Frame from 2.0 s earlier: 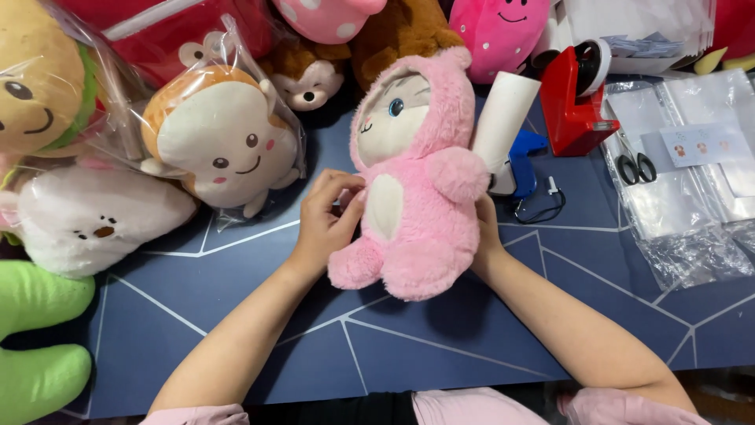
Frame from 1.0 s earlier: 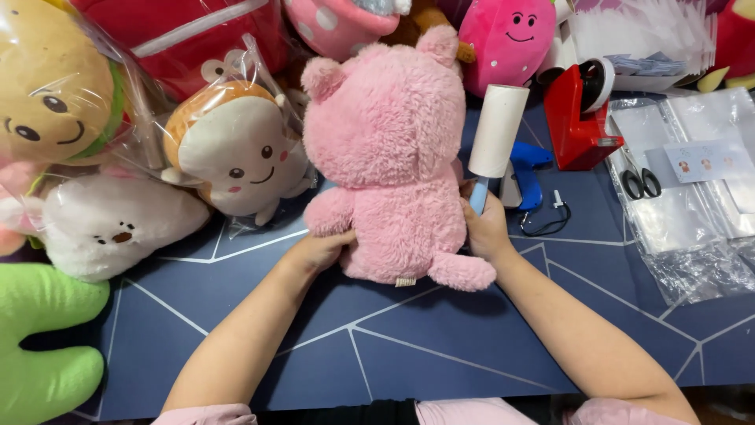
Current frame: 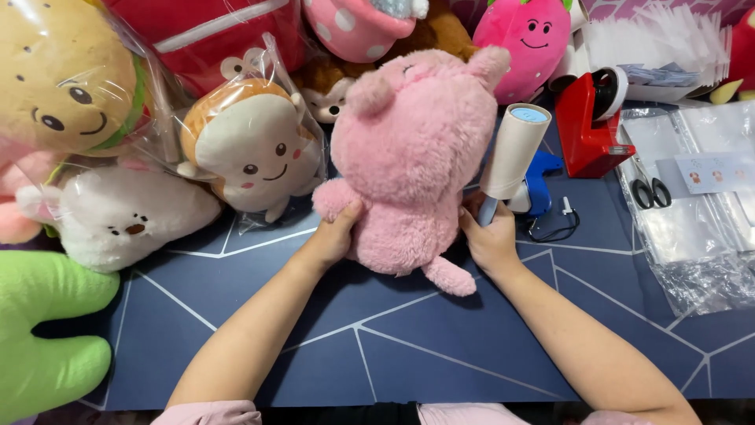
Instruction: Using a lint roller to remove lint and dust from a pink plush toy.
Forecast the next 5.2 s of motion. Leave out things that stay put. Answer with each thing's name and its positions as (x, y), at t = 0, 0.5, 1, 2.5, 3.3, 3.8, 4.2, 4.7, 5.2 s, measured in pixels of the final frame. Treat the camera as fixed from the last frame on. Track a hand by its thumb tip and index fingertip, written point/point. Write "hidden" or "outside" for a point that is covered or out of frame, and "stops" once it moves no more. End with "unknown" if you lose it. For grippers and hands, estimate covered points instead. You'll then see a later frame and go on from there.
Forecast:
pink plush toy: (407, 169) (391, 163) (391, 163) (399, 173) (401, 175) (401, 175) (397, 169) stops
lint roller with blue handle: (510, 163) (496, 124) (401, 237) (462, 147) (480, 122) (450, 162) (433, 218) (442, 181) (454, 198)
left hand: (368, 196)/(371, 187) (355, 178)/(372, 185) (347, 182)/(378, 185) (360, 190)/(374, 194) (364, 197)/(375, 199) stops
right hand: (455, 203)/(471, 217) (515, 173)/(505, 155) (464, 270)/(445, 246) (499, 185)/(498, 159) (516, 170)/(518, 144) (499, 193)/(488, 170) (490, 242)/(468, 218) (491, 216)/(480, 191) (509, 222)/(493, 201)

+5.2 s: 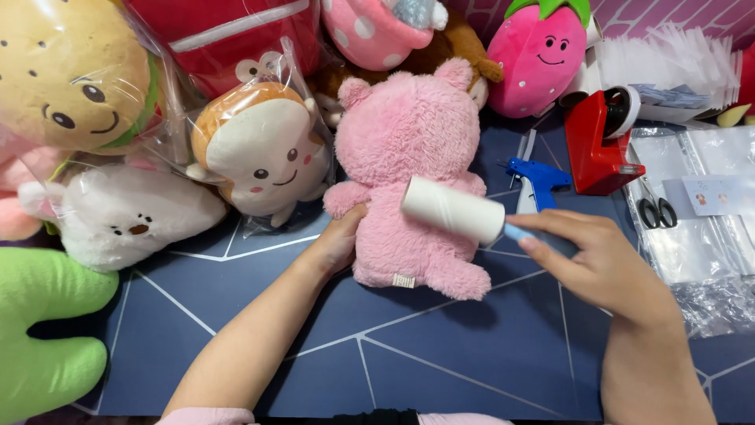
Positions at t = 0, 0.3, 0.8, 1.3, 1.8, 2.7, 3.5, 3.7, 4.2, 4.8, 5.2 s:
pink plush toy: (408, 179) (404, 178) (401, 177) (407, 189) (407, 188) (366, 167) (386, 169) (389, 167) stops
lint roller with blue handle: (467, 215) (422, 263) (428, 243) (458, 189) (469, 183) (487, 224) (502, 217) (463, 220) (487, 217) (488, 199) (453, 220)
left hand: (374, 206)/(388, 203) (366, 200)/(387, 204) (365, 191)/(384, 201) (366, 202)/(372, 212) (366, 204)/(377, 206) (330, 229)/(364, 187) (366, 222)/(396, 207) (367, 217)/(400, 201) (356, 204)/(403, 196) (419, 245)/(407, 210) (436, 255)/(418, 226)
right hand: (523, 243)/(506, 221) (481, 282)/(456, 259) (474, 263)/(470, 254) (497, 217)/(495, 203) (506, 214)/(510, 197) (540, 257)/(538, 232) (525, 267)/(534, 237) (495, 266)/(495, 248) (514, 259)/(518, 244) (516, 250)/(530, 233) (483, 270)/(480, 255)

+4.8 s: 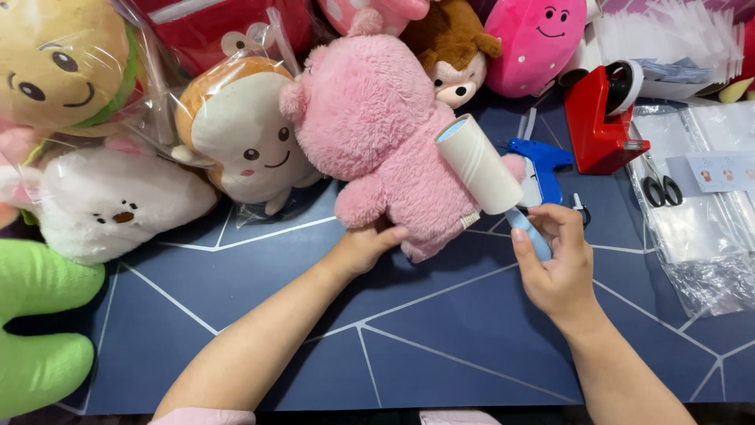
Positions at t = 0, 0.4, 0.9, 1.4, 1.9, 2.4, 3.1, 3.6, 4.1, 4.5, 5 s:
pink plush toy: (388, 144) (387, 146) (387, 140) (389, 140) (388, 140) (388, 140) (386, 139) (380, 131) (382, 132) (382, 134) (388, 137)
lint roller with blue handle: (488, 177) (453, 199) (464, 191) (466, 187) (466, 186) (487, 170) (464, 186) (512, 167) (488, 165) (449, 200) (465, 191)
left hand: (418, 228)/(405, 194) (437, 238)/(416, 210) (430, 243)/(413, 218) (429, 232)/(408, 209) (429, 236)/(410, 218) (430, 231)/(407, 206) (428, 231)/(407, 210) (405, 225)/(405, 203) (387, 225)/(393, 209) (389, 229)/(399, 212) (387, 229)/(402, 210)
right hand: (519, 228)/(533, 210) (486, 250)/(482, 234) (494, 243)/(492, 228) (493, 236)/(493, 219) (490, 235)/(492, 218) (509, 221)/(512, 206) (486, 237)/(487, 217) (533, 230)/(543, 214) (507, 217)/(511, 201) (483, 244)/(485, 233) (491, 234)/(497, 221)

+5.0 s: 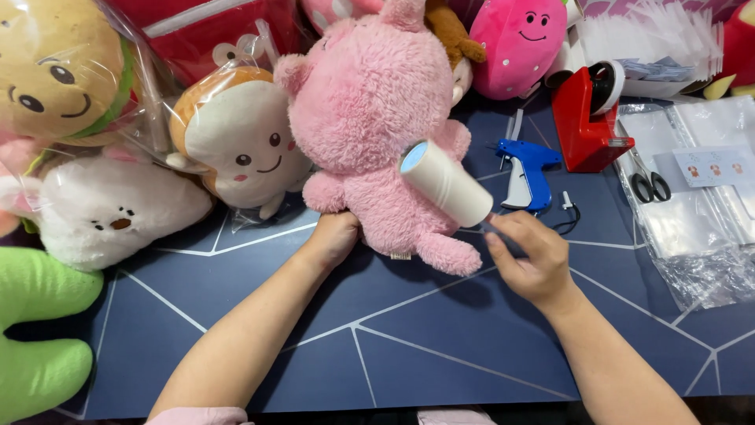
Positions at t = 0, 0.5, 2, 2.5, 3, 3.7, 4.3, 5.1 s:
pink plush toy: (381, 142) (429, 176) (412, 169) (403, 162) (395, 158) (400, 136) (403, 144) (408, 150)
lint roller with blue handle: (455, 191) (562, 133) (452, 252) (451, 230) (454, 205) (470, 188) (490, 130) (430, 107)
left hand: (382, 231)/(396, 212) (377, 231)/(396, 212) (369, 224)/(378, 210) (364, 221)/(373, 205) (362, 218)/(370, 201) (366, 225)/(374, 204) (375, 217)/(371, 176) (403, 237)/(385, 181)
right hand: (482, 233)/(487, 220) (566, 203)/(583, 188) (498, 263)/(489, 248) (495, 245)/(484, 240) (490, 233)/(479, 243) (494, 220)/(490, 232) (521, 184)/(531, 154) (475, 158)/(477, 137)

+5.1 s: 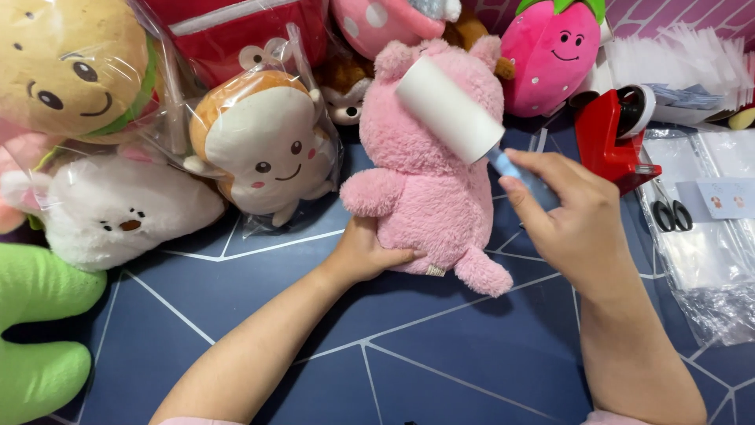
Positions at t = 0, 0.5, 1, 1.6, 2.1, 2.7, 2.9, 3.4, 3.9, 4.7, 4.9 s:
pink plush toy: (431, 163) (440, 155) (433, 153) (421, 147) (433, 149) (457, 144) (446, 157) (449, 141) (434, 141) (427, 139) (424, 139)
lint roller with blue handle: (462, 123) (514, 101) (534, 91) (510, 96) (473, 142) (461, 177) (544, 107) (446, 172) (417, 241) (428, 239) (481, 211)
left hand: (421, 253)/(404, 193) (413, 250)/(397, 182) (410, 251)/(396, 183) (407, 239)/(391, 176) (407, 244)/(391, 185) (423, 252)/(404, 189) (427, 254)/(408, 190) (426, 253)/(400, 175) (429, 251)/(409, 194) (419, 246)/(405, 197) (416, 252)/(405, 192)
right hand: (507, 179)/(511, 157) (555, 171)/(557, 149) (576, 147)/(576, 157) (541, 156)/(546, 159) (526, 194)/(522, 194) (523, 228)/(524, 208) (587, 182)/(609, 161) (507, 232)/(505, 208) (469, 276)/(464, 264) (477, 268)/(475, 259) (520, 252)/(522, 233)

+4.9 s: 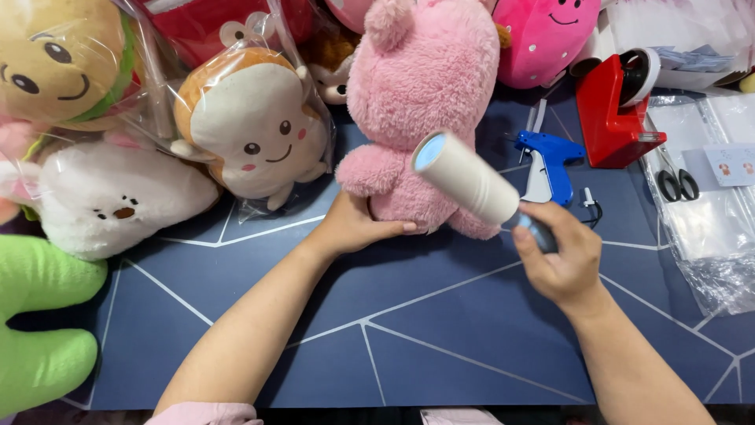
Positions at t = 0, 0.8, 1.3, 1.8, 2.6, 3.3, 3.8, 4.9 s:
pink plush toy: (416, 116) (406, 114) (407, 114) (408, 115) (403, 112) stops
lint roller with blue handle: (477, 188) (458, 191) (472, 183) (465, 200) (454, 176) (440, 193) (468, 168) (448, 209)
left hand: (412, 232)/(399, 172) (351, 172)/(377, 154) (346, 166)/(376, 152) (340, 162)/(372, 148) (339, 157)/(364, 137) (347, 167)/(361, 152) (364, 163)/(369, 146) (358, 159)/(368, 145)
right hand: (517, 228)/(519, 209) (489, 219)/(486, 219) (506, 214)/(501, 219) (500, 226)/(494, 225) (481, 215)/(485, 202) (467, 230)/(470, 213) (494, 207)/(490, 198) (486, 227)/(480, 221)

